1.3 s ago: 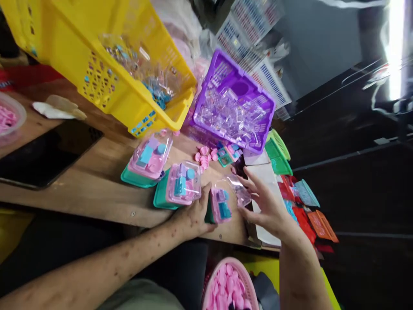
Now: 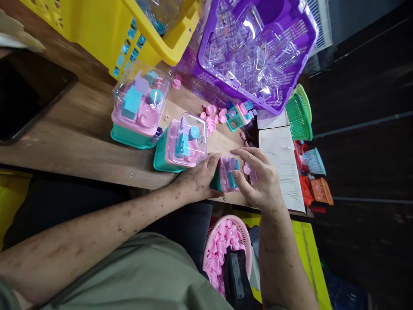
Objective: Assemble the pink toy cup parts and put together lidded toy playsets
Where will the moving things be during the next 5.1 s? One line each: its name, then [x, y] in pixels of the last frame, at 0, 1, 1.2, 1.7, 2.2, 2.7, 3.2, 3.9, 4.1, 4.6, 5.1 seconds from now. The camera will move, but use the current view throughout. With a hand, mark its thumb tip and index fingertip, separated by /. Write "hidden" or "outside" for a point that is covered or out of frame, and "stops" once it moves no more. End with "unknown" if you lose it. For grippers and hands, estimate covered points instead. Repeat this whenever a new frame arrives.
teal and pink toy playset: [226, 173] [228, 177] [232, 175] [212, 145] stops
teal and pink toy playset: [238, 115] [238, 115] [238, 115] [241, 114] [238, 145] [230, 180] stops
clear plastic lid: [239, 171] [243, 177] [243, 172] [218, 140] stops
clear plastic lid: hidden hidden hidden hidden hidden hidden hidden [261, 176] [252, 176] [242, 179] [267, 181]
left hand: [220, 194]/[226, 158] [220, 194]/[224, 158] [218, 190]/[227, 154] [215, 207]/[231, 194] [213, 204]/[229, 176] [219, 199]/[228, 160] [215, 200]/[224, 163] [216, 196]/[228, 162] [219, 198]/[229, 163] stops
right hand: [232, 170]/[228, 153] [235, 168]/[231, 154] [247, 159]/[244, 142] [247, 107]/[245, 108] [256, 132]/[251, 148] [256, 76]/[248, 89] [223, 52]/[234, 29] [271, 155]/[250, 154] [261, 158]/[246, 158] [236, 184]/[242, 166] [282, 182]/[267, 165]

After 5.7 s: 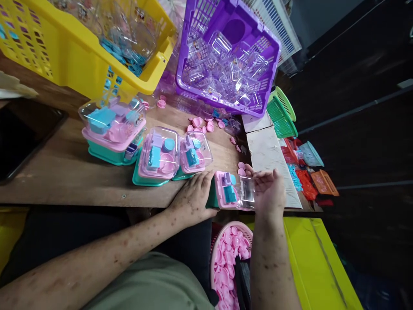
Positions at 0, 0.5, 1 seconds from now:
clear plastic lid: [246, 193] [246, 204] [259, 192]
right hand: [269, 166]/[259, 178] [259, 182]/[259, 186] [271, 157]/[259, 171]

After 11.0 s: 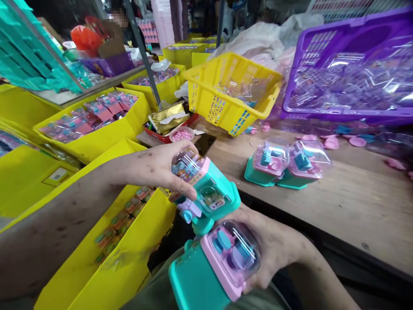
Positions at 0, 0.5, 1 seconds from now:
teal and pink toy playset with purple side piece: [206, 189] [206, 214] [210, 236]
teal and pink toy playset: [213, 267] [233, 282] [252, 290]
clear plastic lid: [235, 248] [252, 279] [264, 286]
left hand: [198, 200]/[197, 163] [195, 220]/[204, 178] [184, 264]/[199, 184]
right hand: outside/[211, 232] outside/[217, 256] outside/[212, 266]

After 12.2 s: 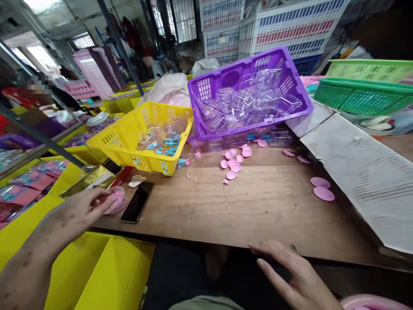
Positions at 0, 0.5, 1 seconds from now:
round tub of small pink parts: [114, 201] [113, 199] [143, 200]
left hand: [114, 198]/[111, 200] [106, 213]/[107, 212] [143, 214]/[145, 221]
right hand: [257, 256]/[249, 248] [236, 209]/[235, 202] [232, 173]/[228, 168]

